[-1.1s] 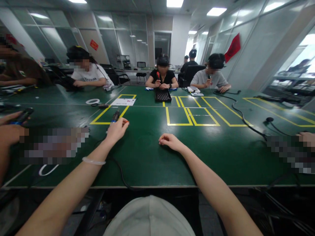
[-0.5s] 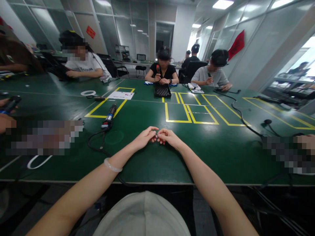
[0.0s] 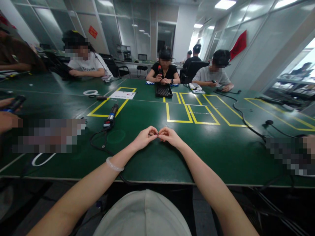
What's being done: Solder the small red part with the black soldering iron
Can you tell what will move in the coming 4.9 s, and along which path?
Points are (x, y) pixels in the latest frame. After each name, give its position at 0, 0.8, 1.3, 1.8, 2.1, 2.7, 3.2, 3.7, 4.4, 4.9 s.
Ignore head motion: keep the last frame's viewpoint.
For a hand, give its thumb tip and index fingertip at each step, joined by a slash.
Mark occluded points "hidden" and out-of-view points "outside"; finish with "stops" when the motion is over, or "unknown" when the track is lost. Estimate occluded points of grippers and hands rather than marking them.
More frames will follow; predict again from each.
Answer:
black corded soldering iron: (112, 116) (111, 118) (113, 118) (138, 127) (152, 130) (153, 130) (153, 130) (155, 124) (128, 116) (120, 116)
left hand: (158, 136)/(157, 134) (108, 125)/(103, 130) (116, 128)/(110, 134) (147, 140)/(141, 145) (157, 147)/(152, 151) (157, 147)/(151, 151) (155, 141)/(151, 150) (161, 139)/(161, 137) (131, 128)/(132, 128) unknown

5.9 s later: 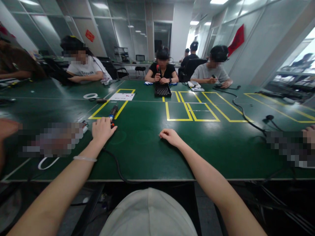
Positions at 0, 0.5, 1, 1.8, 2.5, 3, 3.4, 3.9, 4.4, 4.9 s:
black corded soldering iron: (112, 117) (111, 117) (111, 117) (111, 117) (110, 119) (114, 118) (129, 124) (149, 128) stops
left hand: (116, 125)/(110, 122) (124, 120)/(123, 120) (158, 137)/(160, 131) (157, 138)/(161, 134) (111, 125)/(103, 123) (119, 129)/(114, 133) (143, 132)/(137, 134) (154, 147)/(149, 149) (155, 147)/(150, 149) (154, 143)/(150, 146)
right hand: (161, 135)/(160, 137) (161, 135)/(160, 137) (160, 134)/(160, 137) (158, 138)/(159, 138) stops

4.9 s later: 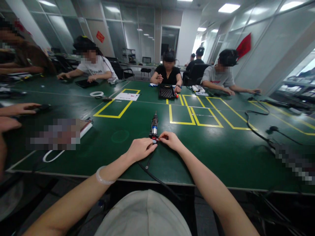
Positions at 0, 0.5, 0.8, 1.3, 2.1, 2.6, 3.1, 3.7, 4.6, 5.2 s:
black corded soldering iron: (154, 130) (154, 125) (154, 125) (122, 115) (116, 115) (114, 118) (114, 118) (114, 118) (115, 118) (145, 129)
left hand: (156, 145)/(152, 147) (162, 141)/(159, 138) (156, 139)/(156, 137) (127, 127)/(125, 125) (119, 124)/(115, 121) (154, 132)/(156, 131) (158, 139)/(159, 137) (159, 141)/(162, 137) (118, 129)/(112, 134) (154, 144)/(150, 146)

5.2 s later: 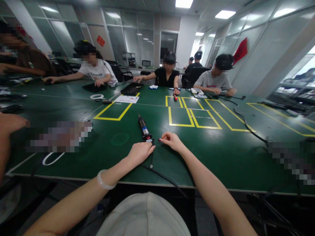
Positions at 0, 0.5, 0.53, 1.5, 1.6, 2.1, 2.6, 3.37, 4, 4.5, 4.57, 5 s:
black corded soldering iron: (145, 131) (154, 132) (154, 132) (153, 126) (153, 126) (132, 120) (117, 116) (117, 120) stops
left hand: (154, 146)/(149, 149) (160, 151)/(155, 154) (159, 151)/(155, 154) (163, 142)/(161, 139) (161, 141)/(159, 140) (135, 132)/(135, 131) (121, 126)/(117, 122) (161, 136)/(162, 134) (159, 139)/(162, 135) (151, 134)/(154, 127) (144, 131)/(146, 124) (117, 130)/(110, 135)

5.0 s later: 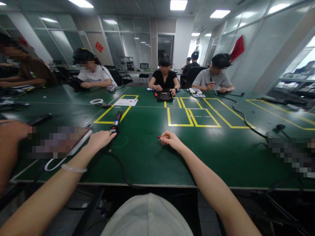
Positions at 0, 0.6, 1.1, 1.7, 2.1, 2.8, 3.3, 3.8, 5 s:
black corded soldering iron: (116, 123) (140, 131) (154, 133) (154, 133) (154, 133) (154, 128) (144, 126) (118, 119) (115, 123)
left hand: (117, 133)/(110, 138) (150, 145)/(146, 148) (159, 151)/(155, 155) (159, 151)/(155, 154) (159, 151)/(154, 154) (162, 143)/(160, 139) (148, 139)/(148, 137) (120, 129)/(118, 125) (160, 140)/(160, 137)

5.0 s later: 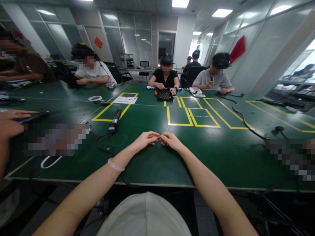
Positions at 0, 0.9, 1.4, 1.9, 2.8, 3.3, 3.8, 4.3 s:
black corded soldering iron: (115, 121) (115, 121) (115, 121) (115, 121) (118, 121) (144, 129) (153, 131) (153, 131)
left hand: (159, 139)/(160, 136) (156, 139)/(160, 129) (158, 139)/(161, 137) (158, 141)/(159, 140) (124, 132)/(118, 136) (154, 143)/(147, 147) (158, 149)/(151, 152) (158, 149)/(152, 152)

